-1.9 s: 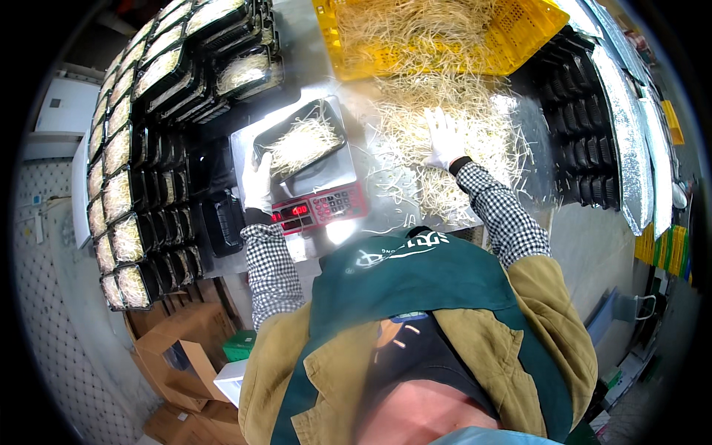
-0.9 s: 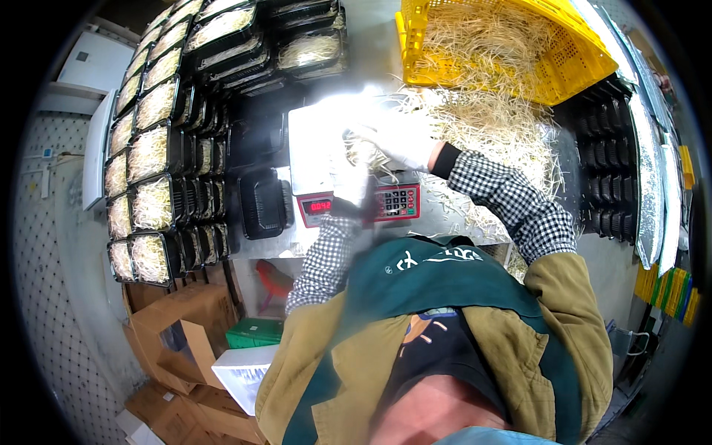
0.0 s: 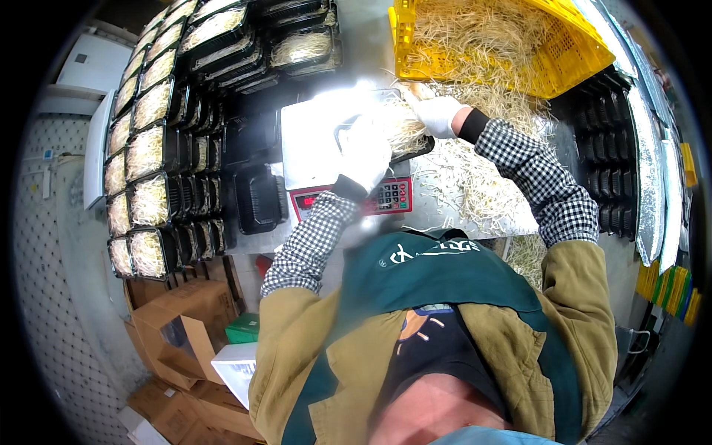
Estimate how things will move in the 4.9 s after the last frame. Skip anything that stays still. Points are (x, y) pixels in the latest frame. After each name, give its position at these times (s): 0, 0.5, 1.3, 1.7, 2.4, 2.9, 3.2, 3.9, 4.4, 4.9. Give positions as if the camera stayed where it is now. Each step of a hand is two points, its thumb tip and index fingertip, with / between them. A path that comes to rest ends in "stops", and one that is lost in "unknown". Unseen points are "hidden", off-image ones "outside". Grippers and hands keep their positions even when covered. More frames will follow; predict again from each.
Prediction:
small bunch of bean sprouts: hidden hidden (404, 123) (427, 117) (467, 72) (401, 116) hidden hidden hidden hidden
left hand: (385, 144)/(378, 112) (363, 151)/(361, 122) (393, 147)/(382, 110) (395, 149)/(380, 115) (327, 139)/(314, 126) (394, 132)/(388, 117) (390, 133)/(384, 114) (400, 152)/(385, 117) (402, 151)/(391, 112) (385, 131)/(375, 117)
right hand: (428, 125)/(407, 96) (499, 118)/(494, 99) (416, 126)/(408, 106) (450, 116)/(446, 111) (488, 78)/(481, 68) (422, 118)/(411, 109) (434, 136)/(419, 87) (460, 136)/(445, 93) (445, 125)/(440, 117) (384, 129)/(378, 117)

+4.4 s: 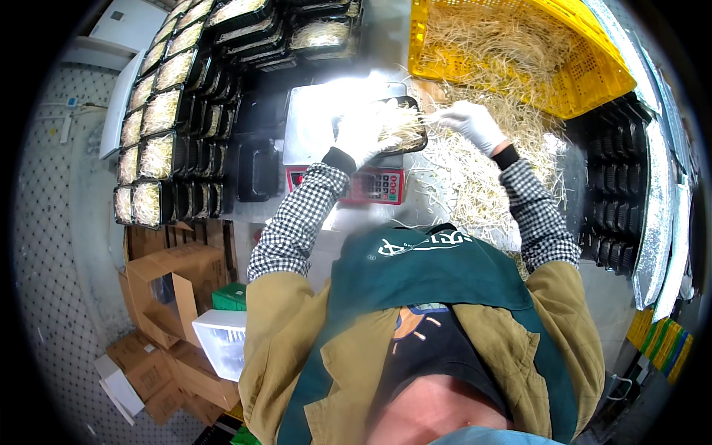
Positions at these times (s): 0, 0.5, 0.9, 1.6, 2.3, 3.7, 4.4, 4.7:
black plastic tray of bean sprouts: (383, 127) (379, 129) (375, 132) (375, 129) (376, 132) (371, 133) stops
left hand: (398, 144)/(393, 105) (384, 121)/(377, 107) (327, 123)/(325, 104) (375, 150)/(361, 108) (377, 132)/(381, 114) (371, 125)/(367, 110) (241, 169)/(262, 183) (240, 258)/(267, 263)
right hand: (446, 125)/(442, 117) (383, 119)/(381, 108) (414, 123)/(415, 87) (394, 142)/(377, 100) (458, 121)/(451, 110) (387, 120)/(381, 109) (480, 153)/(482, 143) (446, 113)/(440, 107)

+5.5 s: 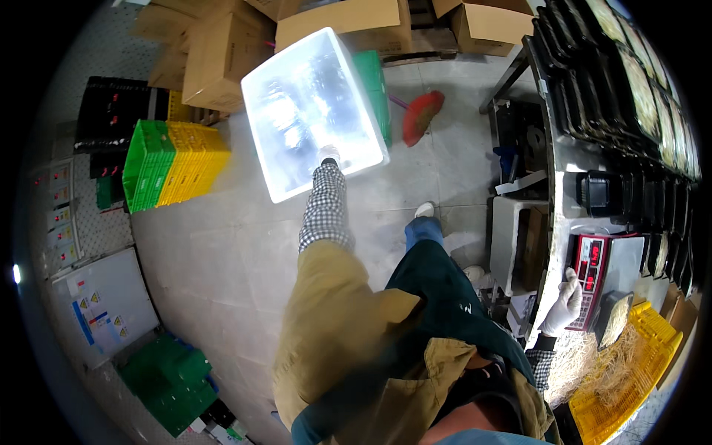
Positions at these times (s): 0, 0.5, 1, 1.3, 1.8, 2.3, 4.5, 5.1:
black plastic tray of bean sprouts: (613, 319) (613, 319) (613, 319) (613, 319) (605, 309) (599, 309) (666, 264) (666, 264)
clear plastic lid: hidden (330, 134) (378, 135) (591, 308) (608, 312) (602, 312) (666, 266) (666, 266)
left hand: (334, 153)/(332, 150) (343, 135)/(341, 140) (377, 125)/(377, 116) (570, 306)/(587, 312) (620, 303)/(629, 293) (611, 304)/(626, 291) (638, 255)/(647, 241) (567, 341)/(592, 339)
right hand: (573, 283)/(572, 274) (549, 261)/(549, 254) (573, 261)/(566, 243) (604, 316)/(615, 298) (616, 324)/(617, 320) (608, 320)/(608, 314) (617, 322)/(620, 321) (562, 358)/(583, 362)

